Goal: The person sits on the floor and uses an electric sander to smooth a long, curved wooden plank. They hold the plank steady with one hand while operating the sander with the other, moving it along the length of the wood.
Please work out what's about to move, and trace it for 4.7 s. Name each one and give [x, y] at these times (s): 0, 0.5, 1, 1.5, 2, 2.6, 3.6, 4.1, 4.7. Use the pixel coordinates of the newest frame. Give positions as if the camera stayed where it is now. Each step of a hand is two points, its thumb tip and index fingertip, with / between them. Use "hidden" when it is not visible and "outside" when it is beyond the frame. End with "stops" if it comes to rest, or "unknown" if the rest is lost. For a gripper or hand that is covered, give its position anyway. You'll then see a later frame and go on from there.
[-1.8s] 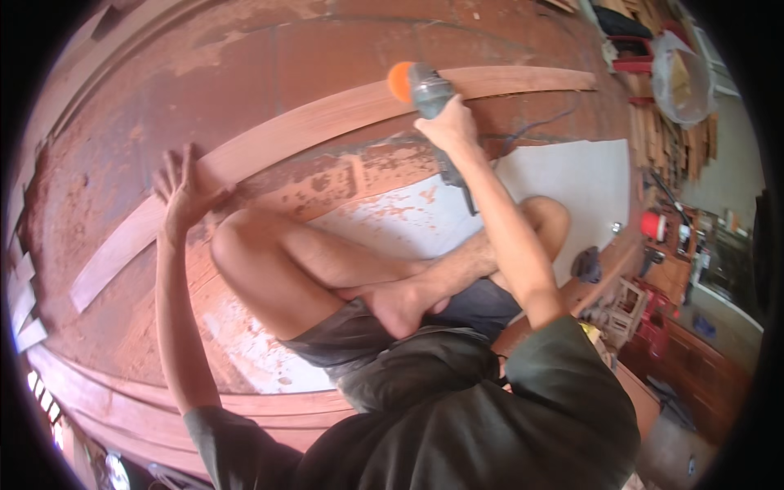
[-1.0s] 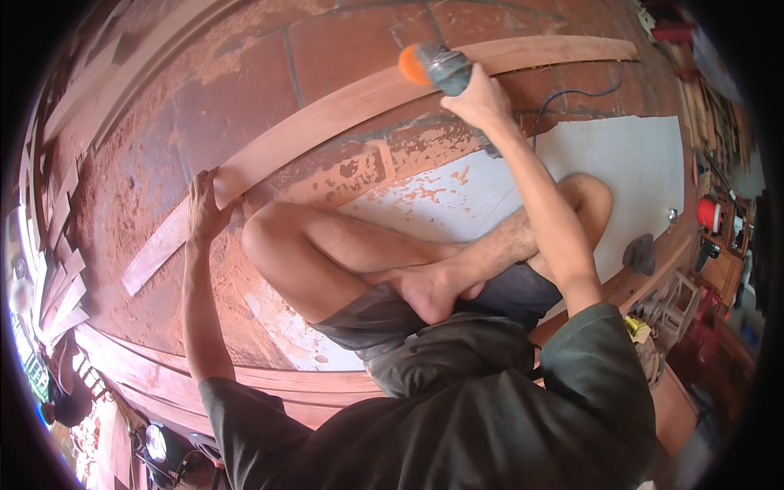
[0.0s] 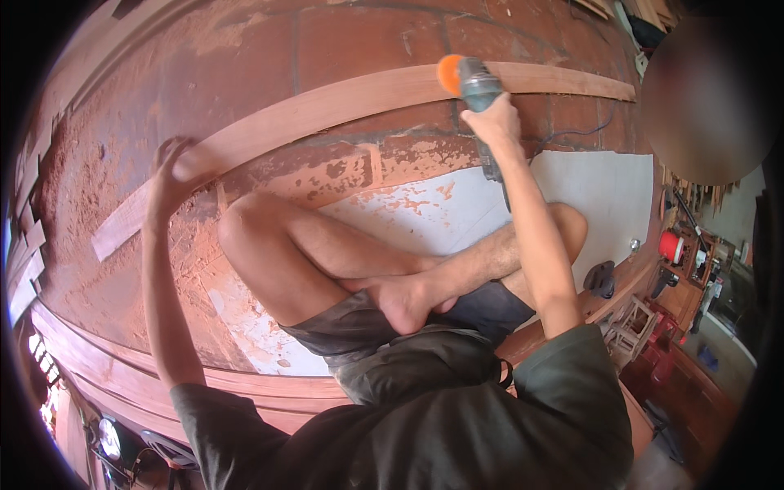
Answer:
electric sander with orange disc: [484, 100] [450, 81] [435, 80] [464, 87] [377, 90] [477, 95] [488, 106] [452, 116] [440, 111]
long wooden plank: [368, 93] [366, 94] [351, 98] [356, 97] [312, 108] [320, 110] [358, 100] hidden hidden
left hand: [208, 172]/[192, 138] [198, 185]/[179, 155] [201, 185]/[169, 154] [204, 182]/[153, 167] [203, 194]/[155, 173] [233, 172]/[210, 136] [255, 174]/[228, 125] unknown
right hand: [466, 115]/[499, 99] [434, 102]/[469, 82] [421, 100]/[455, 78] [444, 103]/[481, 85] [374, 122]/[394, 86] [464, 104]/[468, 93] [475, 109]/[485, 99] [436, 122]/[458, 100] [425, 121]/[447, 97]

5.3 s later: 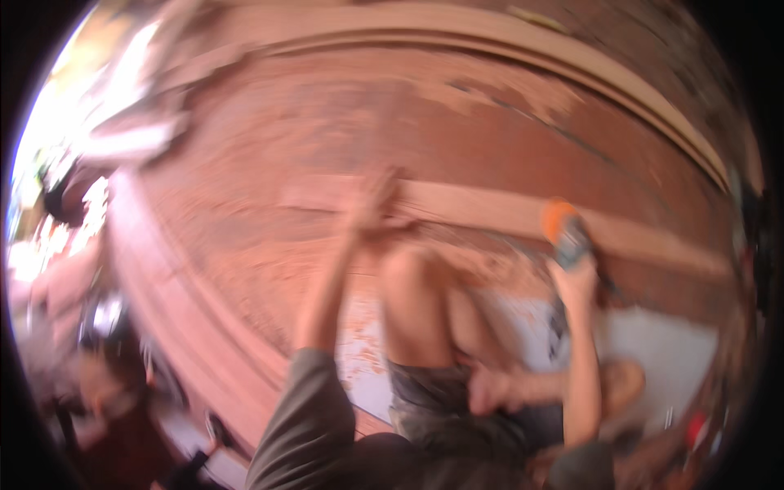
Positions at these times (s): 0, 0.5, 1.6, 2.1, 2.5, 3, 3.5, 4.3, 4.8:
electric sander with orange disc: [571, 252] [577, 250] [618, 268] [633, 267] [629, 275] [606, 258] [541, 226] [561, 234] [552, 229]
long wooden plank: [521, 214] [541, 218] [567, 221] [574, 223] [570, 220] [556, 217] [566, 218] [522, 209] [515, 211]
left hand: [414, 225]/[399, 172] [396, 212]/[393, 167] [392, 206]/[392, 165] [395, 205]/[396, 165] [391, 206]/[390, 164] [393, 209]/[390, 167] stops
right hand: [553, 263]/[574, 249] [561, 257]/[580, 254] [603, 266]/[619, 272] [621, 262]/[631, 269] [615, 272]/[623, 276] [592, 260]/[614, 259] [530, 240]/[564, 224] [548, 249]/[576, 237] [535, 242]/[564, 234]

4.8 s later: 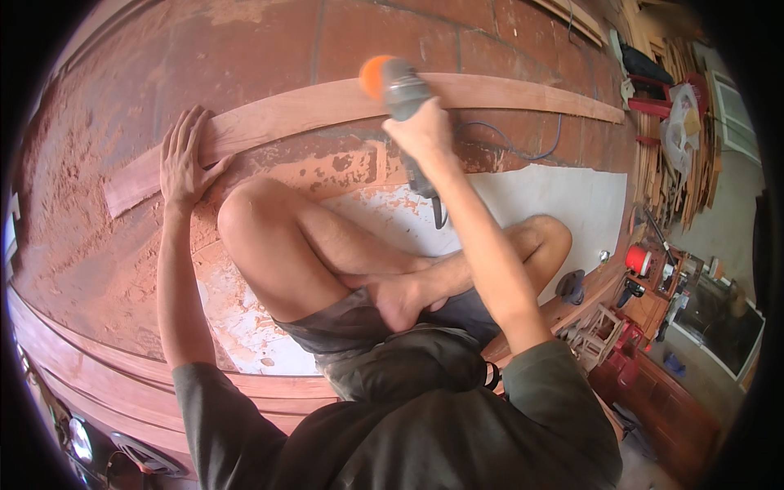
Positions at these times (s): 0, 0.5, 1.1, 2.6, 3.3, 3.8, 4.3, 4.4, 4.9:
electric sander with orange disc: [408, 105] [475, 114] [444, 103] [424, 117] [454, 123] [431, 120] [447, 121] [423, 123] [452, 106]
long wooden plank: [358, 100] [382, 97] [381, 95] [356, 92] [373, 94] [451, 88] [404, 92] [439, 89] [409, 92]
left hand: [227, 152]/[205, 110] [231, 150]/[208, 109] [233, 153]/[210, 109] [196, 154]/[173, 130] [138, 178]/[118, 198] [196, 157]/[159, 163] [205, 156]/[163, 160] stops
right hand: [392, 125]/[425, 107] [454, 118]/[470, 118] [424, 118]/[442, 114] [417, 139]/[443, 118] [437, 130]/[459, 121] [418, 131]/[449, 112] [425, 129]/[459, 117] [407, 140]/[442, 117] [430, 114]/[463, 104]

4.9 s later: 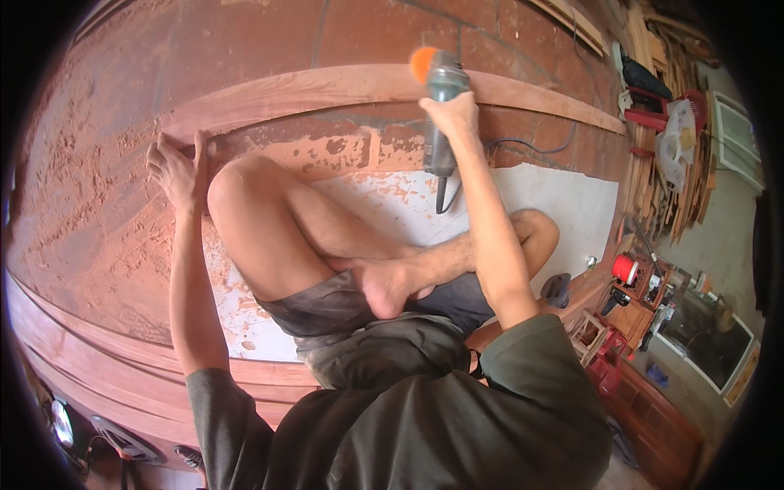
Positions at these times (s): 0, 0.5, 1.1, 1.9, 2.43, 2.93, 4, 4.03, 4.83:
electric sander with orange disc: [446, 98] [448, 96] [420, 92] [449, 100] [410, 104] [414, 102] [314, 99] [324, 97] [323, 90]
long wooden plank: [404, 82] [405, 81] [376, 84] [397, 82] [365, 83] [370, 82] [381, 86] [386, 85] [387, 82]
right hand: [424, 104]/[457, 97] [425, 102]/[439, 99] [403, 104]/[418, 92] [430, 106]/[442, 97] [391, 117]/[424, 103] [391, 116]/[425, 101] [306, 122]/[335, 86] [318, 119]/[348, 85] [312, 112]/[348, 77]

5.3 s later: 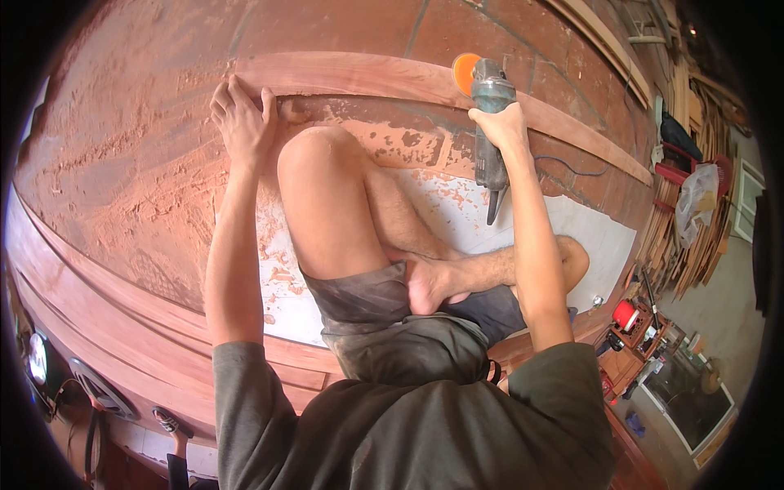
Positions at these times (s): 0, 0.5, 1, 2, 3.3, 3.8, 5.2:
electric sander with orange disc: [492, 110] [381, 77] [511, 136] [458, 110] [434, 95] [430, 72] [457, 107]
long wooden plank: [446, 86] [455, 89] [451, 87] [485, 95] [480, 93] [488, 96] [504, 116]
left hand: [268, 90]/[232, 76] [261, 91]/[227, 80] [242, 83]/[228, 79] [310, 95]/[295, 72] [296, 97]/[293, 69] [297, 95]/[297, 69] [346, 103]/[350, 91]
right hand: [472, 111]/[487, 103] [379, 101]/[407, 80] [492, 140]/[519, 133] [442, 127]/[482, 114] [422, 114]/[457, 94] [414, 94]/[453, 71] [446, 126]/[483, 108]

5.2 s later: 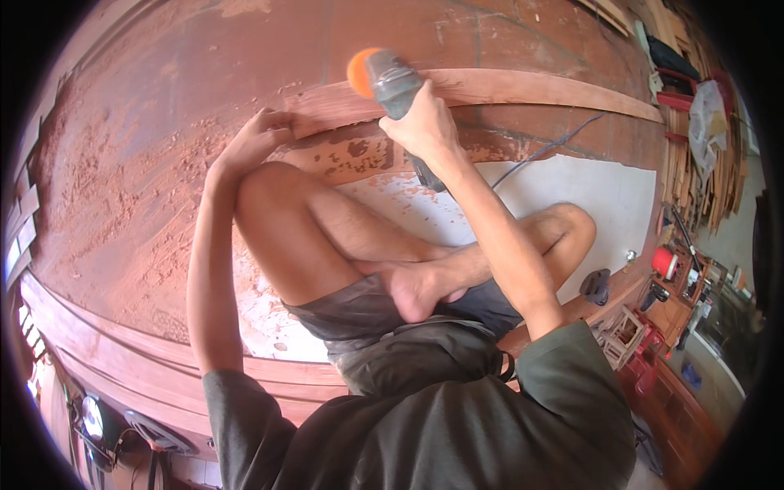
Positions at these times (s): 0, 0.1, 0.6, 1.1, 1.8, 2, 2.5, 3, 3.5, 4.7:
electric sander with orange disc: [402, 98] [386, 103] [400, 115] [311, 126] [522, 106] [546, 122] [511, 160] [512, 99] [438, 115] [352, 120]
long wooden plank: [478, 86] [475, 85] [498, 75] [498, 75] [512, 78] [520, 78] [510, 56] [513, 77] stops
left hand: [286, 135]/[293, 119] [288, 133]/[294, 118] [221, 161]/[217, 151] [294, 253]/[284, 234] [304, 144]/[285, 91] [295, 117]/[285, 79] [311, 76]/[304, 51] [281, 113]/[256, 105] [183, 112]/[216, 111] [186, 125]/[170, 130]
right hand: [393, 122]/[432, 88] [381, 130]/[414, 93] [397, 136]/[424, 109] [312, 192]/[340, 100] [508, 99]/[508, 86] [539, 115]/[526, 101] [542, 211]/[463, 117] [492, 98]/[498, 88] [419, 129]/[453, 105] [339, 140]/[371, 109]

